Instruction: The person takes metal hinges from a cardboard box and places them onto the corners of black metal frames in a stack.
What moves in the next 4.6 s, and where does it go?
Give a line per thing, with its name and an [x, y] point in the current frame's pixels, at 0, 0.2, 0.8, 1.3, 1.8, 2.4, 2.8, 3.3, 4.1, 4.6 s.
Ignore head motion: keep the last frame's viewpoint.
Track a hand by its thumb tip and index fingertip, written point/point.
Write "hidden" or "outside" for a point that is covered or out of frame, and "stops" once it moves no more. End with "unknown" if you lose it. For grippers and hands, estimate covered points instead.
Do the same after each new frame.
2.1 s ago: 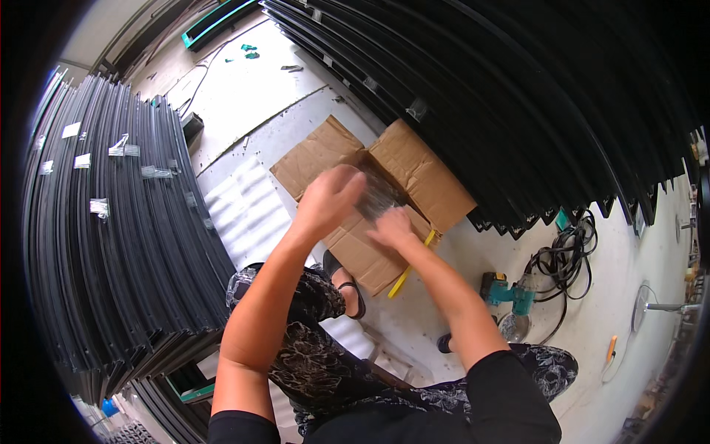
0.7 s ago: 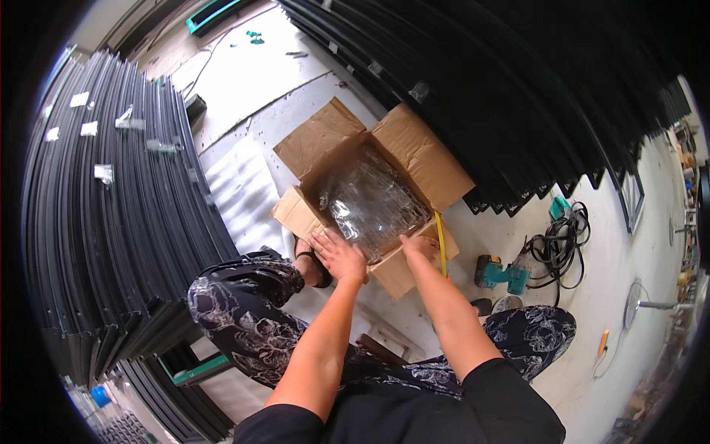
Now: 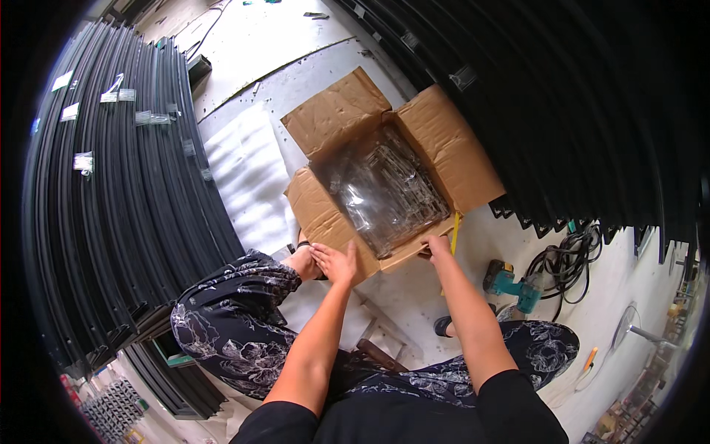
metal hinge: hidden hidden hidden hidden [392, 204] [425, 310] [443, 352] [443, 366] [404, 340] [375, 311]
metal hinge: hidden hidden hidden hidden [387, 206] [418, 312] [436, 352] [438, 367] [398, 342] [369, 313]
clear plastic bag: hidden hidden hidden hidden [380, 192] [420, 302] [445, 350] [449, 373] [423, 345] [434, 356]
left hand: [350, 241]/[311, 242] [363, 234]/[315, 243] [366, 237]/[360, 232] [361, 149]/[343, 142] [358, 219]/[363, 209] [387, 247]/[393, 244] [431, 298]/[433, 298] [447, 360]/[452, 356] [379, 295]/[393, 296] [342, 274]/[366, 277]
right hand: [421, 237]/[423, 236] [424, 237]/[426, 236] [429, 236]/[429, 236] [403, 213]/[412, 219] [384, 201]/[390, 200] [434, 327]/[417, 306] [454, 354]/[435, 353] [472, 381]/[434, 390] [429, 362]/[422, 352] [452, 373]/[456, 374]

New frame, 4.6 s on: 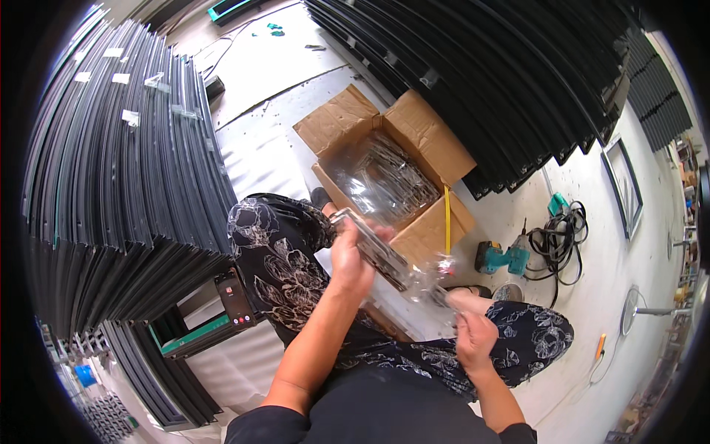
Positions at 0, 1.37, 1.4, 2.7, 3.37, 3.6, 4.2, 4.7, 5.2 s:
metal hinge: [375, 251] [416, 280] [415, 280] [441, 259] [438, 255] [438, 261] [441, 251] [435, 249] [451, 253]
metal hinge: [369, 253] [380, 288] [380, 288] [402, 296] [398, 289] stops
clear plastic bag: [433, 289] [434, 323] [434, 323] hidden hidden hidden hidden hidden hidden
left hand: [346, 217]/[366, 219] [414, 259]/[416, 255] [412, 259]/[414, 254] [410, 242]/[417, 252] [400, 236]/[412, 246] [388, 236]/[402, 248] [379, 227]/[397, 240] [377, 231]/[392, 242] [394, 230]/[413, 243]
right hand: [454, 319]/[459, 321] [418, 272]/[421, 272] [417, 271]/[420, 273] [457, 218]/[456, 223] [469, 214]/[464, 227] [468, 219]/[462, 227] [456, 247]/[446, 243] [430, 260]/[425, 254] [447, 262]/[443, 255]

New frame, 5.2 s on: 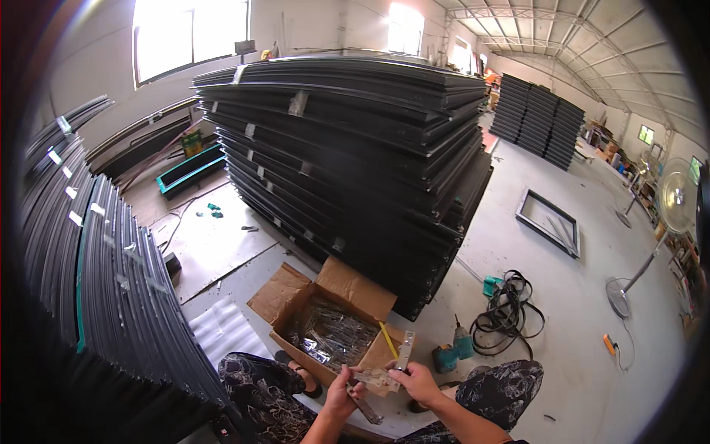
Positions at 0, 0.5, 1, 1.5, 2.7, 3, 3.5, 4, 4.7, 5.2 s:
metal hinge: [392, 366] [394, 374] [444, 343] [463, 326] [426, 301] [398, 306] [357, 362] hidden hidden hidden
metal hinge: [364, 406] [365, 409] [376, 416] [374, 417] [351, 351] [343, 355] [324, 363] [322, 347] [340, 355] [343, 359]
left hand: [342, 364]/[360, 369] [347, 368]/[365, 373] [374, 394]/[384, 409] [378, 404]/[382, 414] [345, 336]/[363, 332] [336, 339]/[356, 339] [327, 349]/[331, 348] [312, 338]/[325, 337] [336, 345]/[335, 341] [334, 347]/[333, 342]
right hand: [389, 372]/[385, 369] [390, 381]/[393, 377] [440, 348]/[441, 343] [471, 329]/[473, 321] [413, 322]/[419, 299] [392, 323]/[394, 306] [350, 351]/[349, 354] [299, 317]/[299, 313] [342, 349]/[339, 336] [343, 352]/[341, 342]

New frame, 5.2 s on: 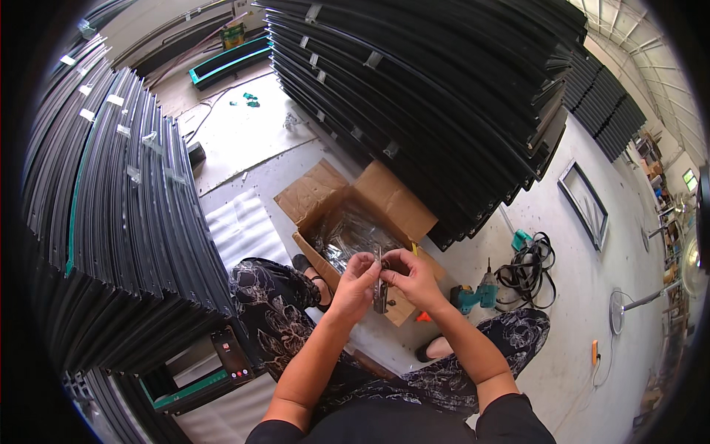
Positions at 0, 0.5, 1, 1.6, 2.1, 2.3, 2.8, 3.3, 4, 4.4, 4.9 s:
metal hinge: [379, 280] [366, 283] [381, 272] [441, 222] outside outside outside outside outside outside [573, 3]
left hand: [374, 263]/[373, 257] [342, 247]/[339, 248] [358, 250]/[367, 252] [463, 234]/[459, 214] outside outside outside outside [578, 2]/outside [582, 10]/[563, 5] [591, 6]/outside
right hand: [383, 271]/[382, 259] [410, 276]/[412, 269] [446, 257]/[448, 251] [506, 222]/[507, 214] [467, 254]/[462, 251] [467, 267]/[462, 266] [465, 269]/[460, 269] [455, 268]/[451, 267] stops

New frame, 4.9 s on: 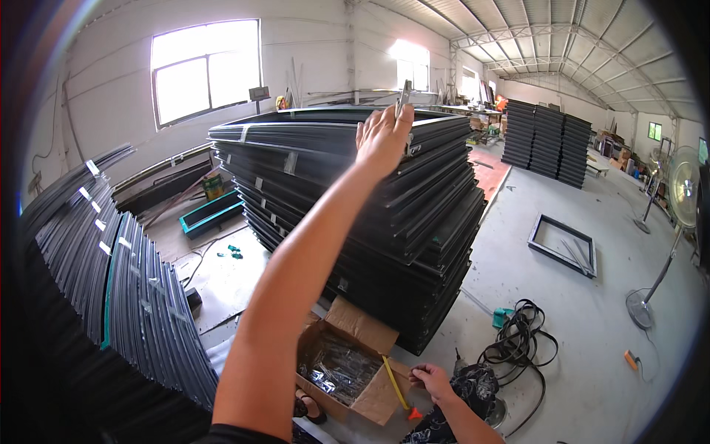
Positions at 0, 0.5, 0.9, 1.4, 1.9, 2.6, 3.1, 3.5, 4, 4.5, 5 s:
metal hinge: [405, 113] [406, 135] [406, 135] hidden hidden hidden hidden hidden hidden hidden hidden
metal hinge: hidden hidden hidden hidden [333, 388] [347, 387] [349, 404] [345, 402] [349, 404] stops
metal hinge: hidden hidden hidden hidden [336, 386] [353, 385] [354, 401] [350, 400] [354, 402] stops
clear plastic bag: hidden hidden hidden hidden [333, 385] [354, 383] [354, 396] [351, 397] [357, 401] [359, 404] [359, 409]
left hand: [411, 108]/[396, 110] [389, 162]/[394, 124] [376, 157]/[360, 123] [287, 347]/[284, 340] [271, 345]/[270, 338] [312, 357]/[318, 356] [323, 379]/[334, 374] [318, 376]/[331, 374] [323, 377]/[337, 378] [332, 380]/[337, 381] [335, 381]/[339, 381]
right hand: [415, 368]/[412, 368] [411, 376]/[408, 375] [401, 384]/[402, 384] [374, 391]/[374, 390] [333, 396]/[343, 388] [369, 404]/[367, 404] [357, 425]/[361, 415] [353, 419]/[360, 417] [358, 422]/[361, 416] [353, 421]/[358, 418] [351, 425]/[356, 425]

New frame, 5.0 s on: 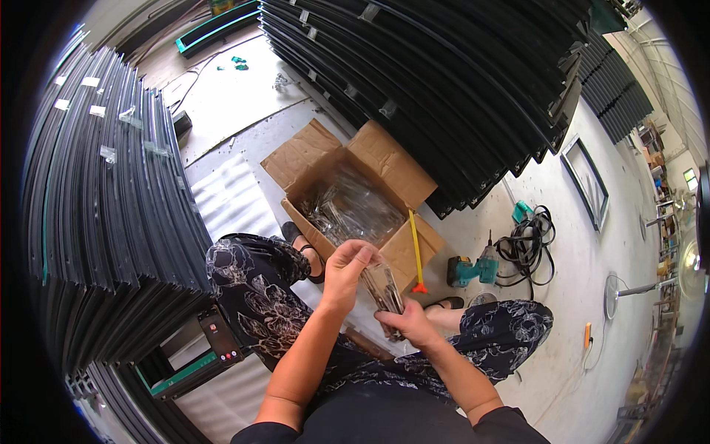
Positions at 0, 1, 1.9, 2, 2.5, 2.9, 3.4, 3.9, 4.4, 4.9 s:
metal hinge: [382, 293] [395, 286] [342, 277] [341, 275] [348, 275] [359, 266] [381, 266] [398, 249] [425, 246] [366, 241]
metal hinge: [389, 291] [405, 286] [388, 254] [383, 257] hidden hidden hidden hidden hidden hidden
clear plastic bag: [382, 283] [387, 282] [416, 343] [416, 343] [416, 343] [416, 343] hidden hidden hidden hidden
left hand: [372, 250]/[375, 250] [381, 264]/[376, 257] [330, 246]/[334, 249] [330, 245]/[334, 250] [341, 248]/[343, 251] [343, 241]/[351, 241] [375, 259]/[382, 266] [379, 268]/[377, 267] [372, 272]/[376, 246] [374, 236]/[378, 226]
right hand: [378, 313]/[382, 312] [387, 300]/[391, 291] [389, 258]/[394, 255] [383, 264]/[389, 255] [380, 267]/[388, 249] [385, 256]/[388, 251] [381, 268]/[383, 263] [408, 265]/[409, 269] [466, 250]/[471, 258] [457, 210]/[444, 235]

